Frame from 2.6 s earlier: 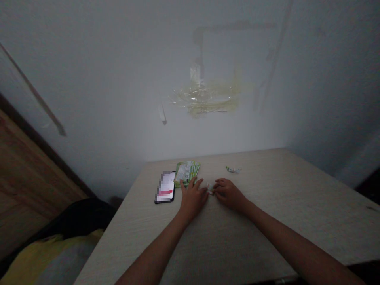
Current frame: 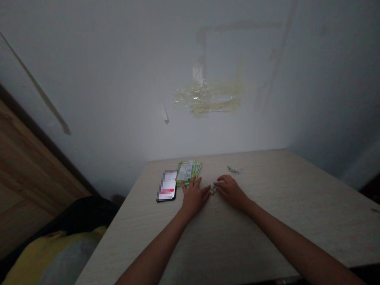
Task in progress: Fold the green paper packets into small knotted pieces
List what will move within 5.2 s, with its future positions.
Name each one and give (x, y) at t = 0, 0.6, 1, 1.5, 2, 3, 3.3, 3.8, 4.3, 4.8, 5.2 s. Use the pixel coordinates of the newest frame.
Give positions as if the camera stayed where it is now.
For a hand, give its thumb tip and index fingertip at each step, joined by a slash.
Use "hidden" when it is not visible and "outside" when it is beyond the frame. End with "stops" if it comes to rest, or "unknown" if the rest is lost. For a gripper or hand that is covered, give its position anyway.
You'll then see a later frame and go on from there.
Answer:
left hand: (210, 193)/(211, 186) (209, 193)/(210, 186) (211, 193)/(210, 187) (210, 193)/(210, 187) (210, 192)/(209, 186) (209, 192)/(209, 184) (207, 192)/(207, 187) (208, 194)/(211, 189) (214, 201)/(214, 190) (214, 201)/(214, 190) (211, 195)/(212, 191)

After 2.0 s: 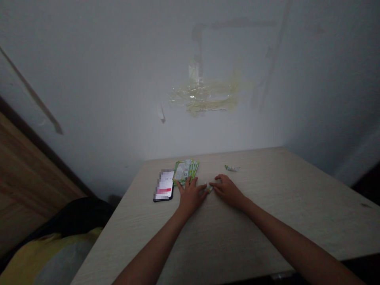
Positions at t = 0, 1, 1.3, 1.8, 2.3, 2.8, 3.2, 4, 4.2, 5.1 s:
left hand: (208, 191)/(207, 185) (206, 191)/(206, 183) (205, 191)/(205, 186) (206, 193)/(208, 188) (212, 200)/(211, 189) (212, 200)/(212, 189) (209, 194)/(210, 190) stops
right hand: (215, 187)/(210, 184) (218, 186)/(215, 187) (217, 187)/(214, 189) (216, 189)/(212, 189) (216, 190)/(213, 191) (216, 189)/(212, 189) (215, 191)/(211, 191) (216, 187)/(214, 188) (216, 186)/(216, 187) (217, 186)/(213, 183)

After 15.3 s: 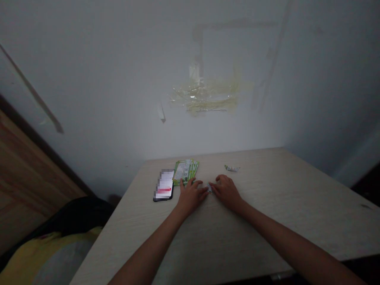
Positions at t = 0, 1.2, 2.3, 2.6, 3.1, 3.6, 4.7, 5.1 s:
right hand: (212, 187)/(210, 184) (212, 185)/(210, 184) (213, 190)/(212, 192) (213, 190)/(213, 193) (214, 191)/(214, 194) (213, 189)/(213, 192) (213, 186)/(210, 183) (213, 188)/(212, 189)

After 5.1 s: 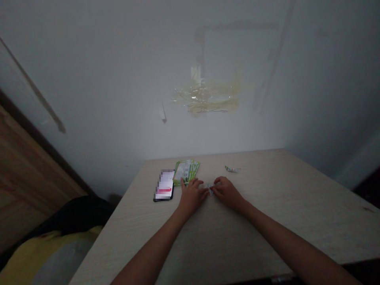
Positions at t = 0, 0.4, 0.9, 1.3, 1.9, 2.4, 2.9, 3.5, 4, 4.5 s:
right hand: (213, 189)/(212, 190) (213, 188)/(210, 186) (213, 186)/(211, 185) (213, 187)/(211, 187) (214, 189)/(213, 192) (213, 193)/(213, 196) (213, 195)/(213, 198) (213, 192)/(212, 195) (213, 190)/(212, 192) (213, 189)/(210, 188)

